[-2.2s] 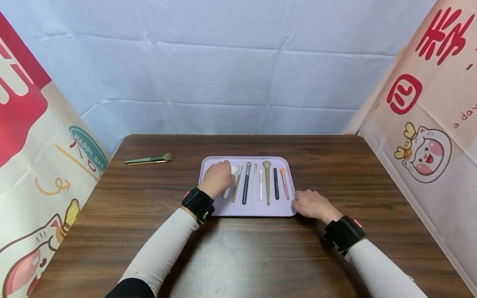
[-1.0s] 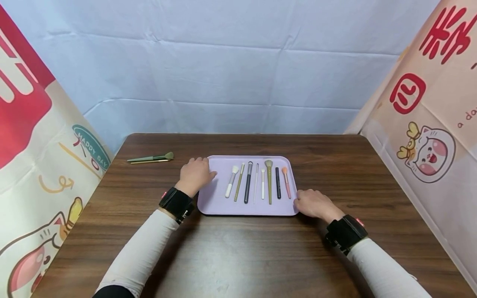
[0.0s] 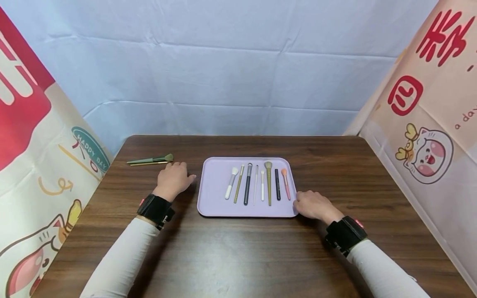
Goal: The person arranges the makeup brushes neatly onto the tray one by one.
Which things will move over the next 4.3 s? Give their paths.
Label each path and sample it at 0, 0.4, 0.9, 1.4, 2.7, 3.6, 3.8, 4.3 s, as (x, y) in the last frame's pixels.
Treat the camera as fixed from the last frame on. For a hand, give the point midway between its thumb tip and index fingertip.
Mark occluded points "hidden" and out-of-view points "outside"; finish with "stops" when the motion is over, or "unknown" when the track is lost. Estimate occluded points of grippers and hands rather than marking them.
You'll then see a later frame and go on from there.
left hand: (195, 172) (189, 173) (181, 174) (174, 174) (160, 167) (159, 164) (160, 166) (159, 168)

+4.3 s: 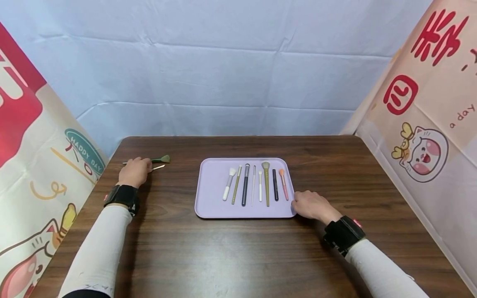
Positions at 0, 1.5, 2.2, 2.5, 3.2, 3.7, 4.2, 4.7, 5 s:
thin olive-gold makeup brush: (148, 171) (159, 173) (172, 172) (177, 173) (188, 175) (198, 176) (202, 178) (211, 181) (215, 182)
left hand: (155, 170) (166, 173) (178, 172) (183, 172) (194, 175) (202, 176) (209, 175) (216, 177) (220, 178)

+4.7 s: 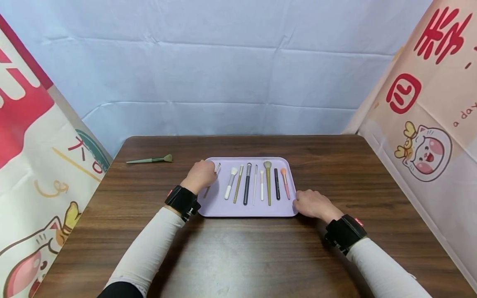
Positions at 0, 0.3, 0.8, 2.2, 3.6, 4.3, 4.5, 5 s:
left hand: (218, 176) (222, 177) (225, 177) (227, 179) (203, 169) (188, 170) (182, 169) (174, 169)

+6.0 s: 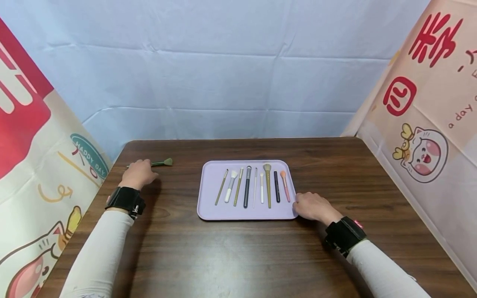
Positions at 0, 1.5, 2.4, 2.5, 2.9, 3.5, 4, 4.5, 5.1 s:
large dark green makeup brush: (151, 165) (151, 164) (151, 166) (152, 165) (155, 165) (164, 163) (170, 165) (179, 168) (188, 177)
left hand: (159, 169) (156, 162) (159, 166) (159, 166) (162, 165) (170, 164) (176, 167) (186, 170) (197, 177)

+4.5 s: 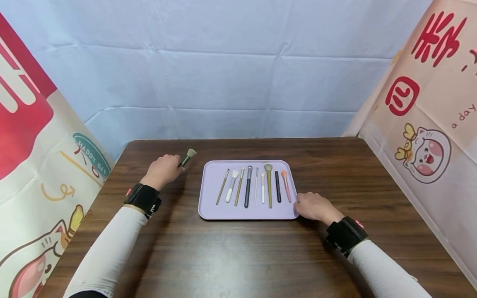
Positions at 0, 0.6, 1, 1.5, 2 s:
large dark green makeup brush: (180, 168) (189, 177) (197, 179) (207, 180) (212, 183)
left hand: (187, 170) (198, 177) (206, 178) (216, 180) (218, 182)

